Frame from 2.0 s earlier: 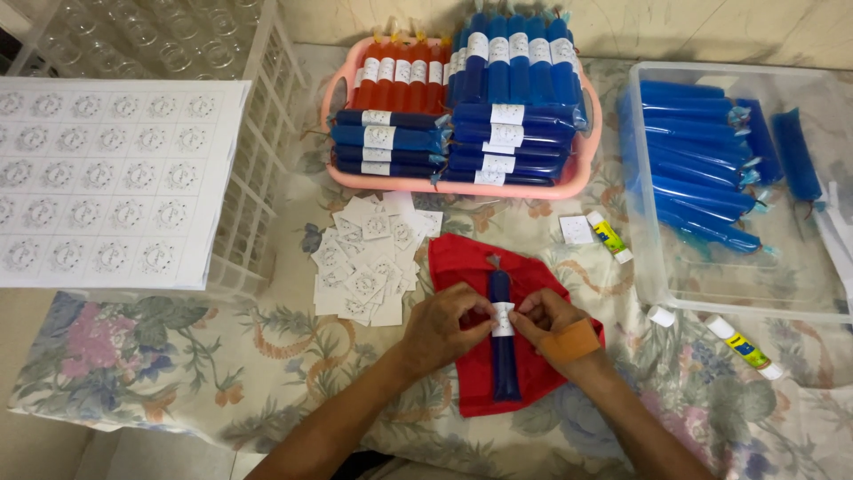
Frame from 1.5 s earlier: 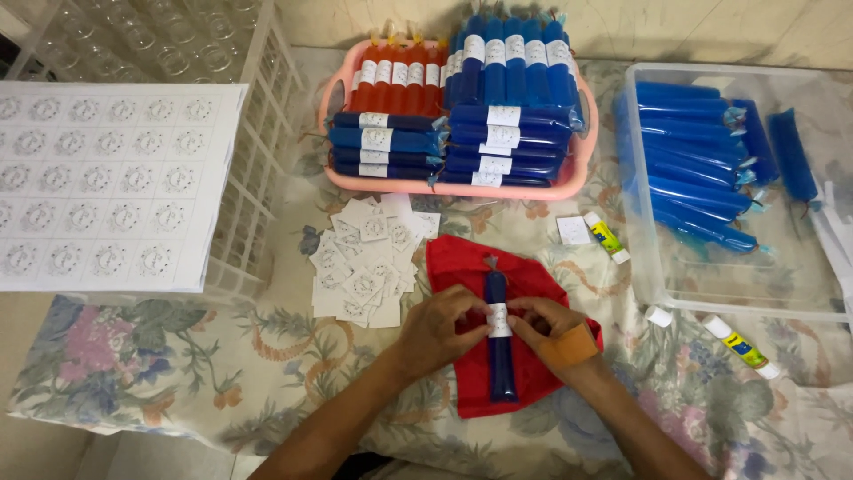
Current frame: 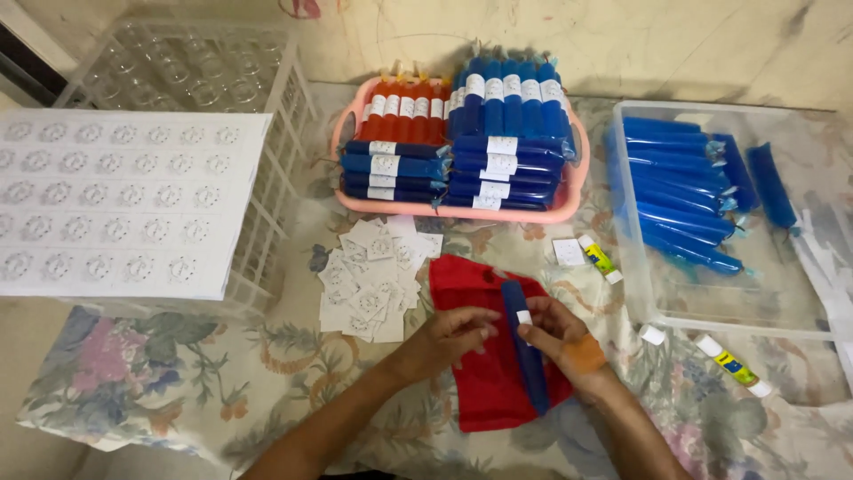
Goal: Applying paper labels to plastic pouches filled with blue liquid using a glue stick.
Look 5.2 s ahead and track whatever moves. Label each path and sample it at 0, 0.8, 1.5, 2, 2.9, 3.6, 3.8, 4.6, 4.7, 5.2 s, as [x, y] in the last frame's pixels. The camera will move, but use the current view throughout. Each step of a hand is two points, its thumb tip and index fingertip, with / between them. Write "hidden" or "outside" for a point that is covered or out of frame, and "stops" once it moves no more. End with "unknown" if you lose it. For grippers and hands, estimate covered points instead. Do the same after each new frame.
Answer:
blue liquid pouch with white label: [525, 344] [489, 293] [476, 295] [471, 290] [478, 291] stops
left hand: [485, 329]/[499, 316] [470, 268]/[503, 266] [460, 262]/[499, 259] [456, 259]/[491, 257] [457, 275]/[486, 257] stops
right hand: [520, 327]/[520, 309] [479, 292]/[490, 259] [504, 275]/[488, 269] [499, 281]/[484, 273] [473, 300]/[476, 274] [474, 302]/[474, 284] stops

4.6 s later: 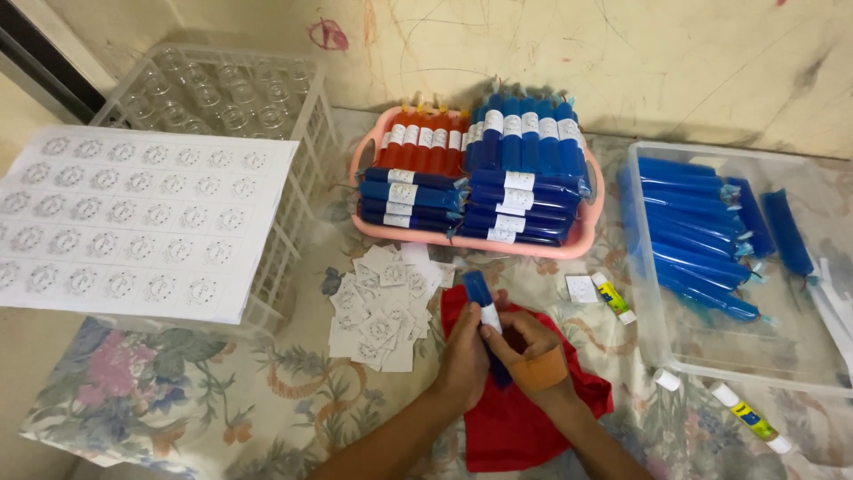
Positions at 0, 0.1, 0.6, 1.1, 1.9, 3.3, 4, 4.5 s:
blue liquid pouch with white label: [489, 327] [486, 325] [490, 327] [491, 329] [497, 331] [487, 323] [501, 325] [574, 154]
left hand: [474, 305]/[500, 295] [470, 303]/[495, 292] [475, 306]/[500, 294] [475, 305]/[504, 295] [482, 308]/[508, 297] [468, 300]/[500, 290] [474, 301]/[500, 278] [497, 318]/[531, 304]
right hand: [488, 332]/[488, 324] [486, 334]/[486, 321] [487, 334]/[487, 321] [488, 332]/[488, 318] [490, 332]/[491, 322] [485, 333]/[492, 313] [501, 325]/[498, 301] [566, 148]/[573, 145]

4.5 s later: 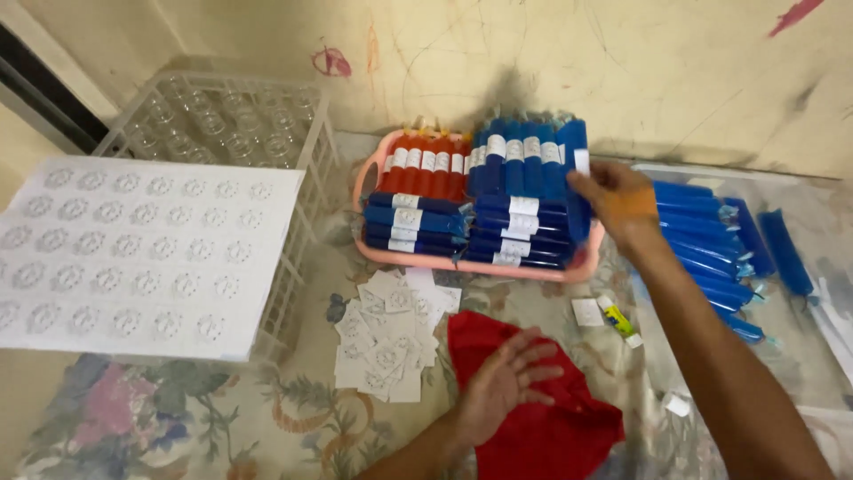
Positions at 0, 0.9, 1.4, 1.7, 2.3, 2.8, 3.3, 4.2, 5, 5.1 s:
left hand: [506, 346]/[539, 330] [523, 348]/[560, 342] [525, 348]/[560, 345] [524, 352]/[557, 345] [535, 360]/[549, 347] [521, 364]/[539, 353] [504, 403]/[512, 383] [397, 306]/[393, 306] [502, 348]/[508, 337] [512, 352]/[519, 345]
right hand: [571, 176]/[577, 171] [565, 140]/[564, 156] [564, 153]/[557, 151] [523, 210]/[514, 195] [397, 442]/[379, 405] [506, 349]/[501, 323] [532, 332]/[526, 313] [523, 332]/[519, 318] [521, 335]/[518, 318] [529, 332]/[522, 317]

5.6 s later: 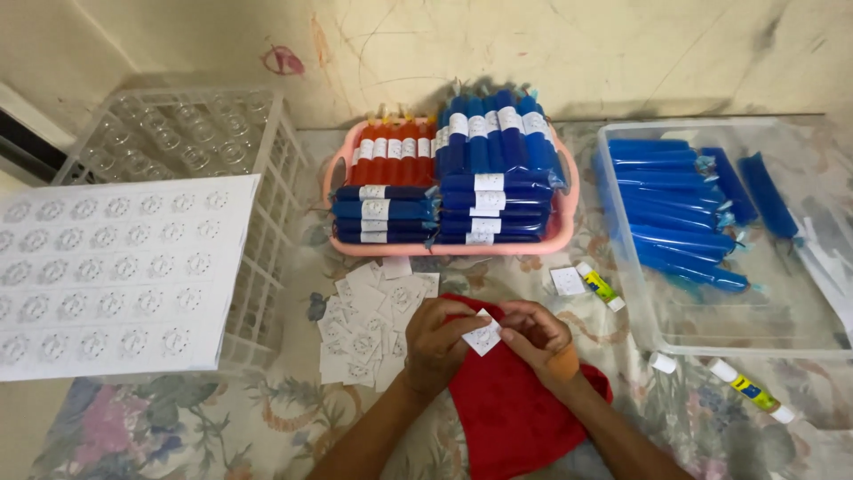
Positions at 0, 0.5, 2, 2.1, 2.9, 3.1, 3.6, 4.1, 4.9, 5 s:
small square paper label: [482, 333] [489, 315] [490, 312] [493, 309] [485, 317] [486, 316] [480, 320] stops
yellow and white glue stick: [600, 287] [600, 287] [600, 287] [600, 287] [590, 280] [592, 280] [553, 289] [542, 289] [514, 315] [507, 320]
left hand: [474, 318]/[486, 317] [473, 318]/[477, 300] [485, 323]/[476, 323] [485, 326]/[473, 314] [470, 312]/[479, 304] [467, 310]/[480, 302] [465, 313]/[474, 301] [458, 308]/[465, 295] [469, 324]/[452, 276] [470, 326]/[452, 277]
right hand: [504, 332]/[502, 307] [506, 321]/[514, 303] [495, 323]/[502, 331] [499, 322]/[506, 327] [575, 286]/[577, 264] [585, 305]/[591, 269] [558, 284]/[539, 272] [537, 286]/[533, 284] [492, 314]/[502, 309] [485, 317]/[496, 313]

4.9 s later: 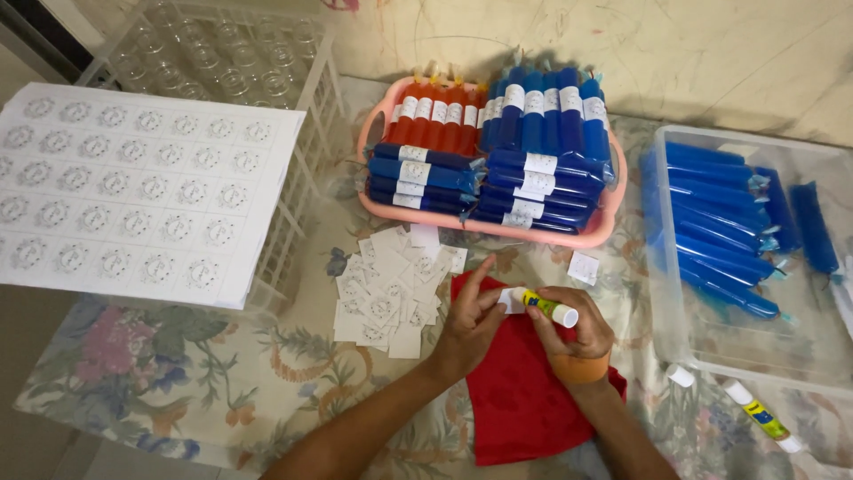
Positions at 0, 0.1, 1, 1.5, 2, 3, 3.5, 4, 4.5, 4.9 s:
small square paper label: [512, 300] [511, 303] [515, 307] [512, 306] [512, 299] [501, 288] [501, 286] [509, 287] [515, 297] [516, 297]
left hand: [504, 309]/[492, 256] [505, 311]/[493, 257] [508, 314]/[499, 256] [505, 311]/[487, 256] [501, 306]/[480, 251] [493, 296]/[471, 252] [489, 294]/[471, 254] [462, 271]/[476, 255] [472, 275]/[491, 262] [471, 276]/[492, 265]
right hand: [532, 302]/[544, 300] [525, 304]/[538, 302] [530, 300]/[539, 298] [529, 304]/[539, 301] [533, 299]/[542, 295] [526, 301]/[535, 299] [528, 300]/[536, 300] [524, 305]/[529, 301] stops

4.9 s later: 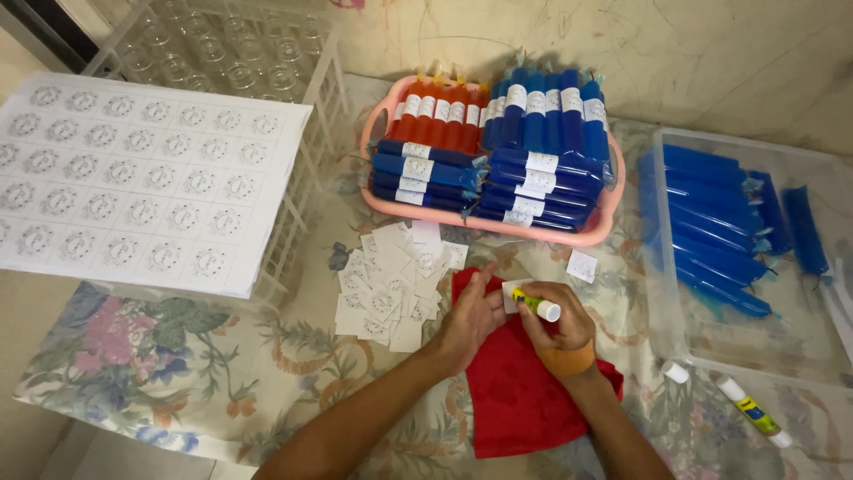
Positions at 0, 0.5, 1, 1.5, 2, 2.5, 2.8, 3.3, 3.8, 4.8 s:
yellow and white glue stick: [536, 304] [524, 311] [515, 319] [531, 314] [542, 303] [536, 305] [545, 298] [539, 306] [523, 313] [525, 310]
left hand: [472, 273]/[492, 263] [489, 285]/[482, 261] [491, 296]/[476, 264] [490, 294]/[475, 261] [496, 301]/[481, 259] [498, 307]/[489, 256] [500, 307]/[490, 258] [486, 292]/[472, 258] [480, 282]/[473, 260] [480, 280]/[481, 263]
right hand: [522, 299]/[528, 296] [511, 308]/[515, 303] [503, 317]/[505, 311] [521, 312]/[521, 305] [530, 298]/[532, 294] [527, 298]/[530, 295] [535, 294]/[540, 290] [528, 301]/[531, 297] [512, 308]/[514, 305] [515, 304]/[519, 300]

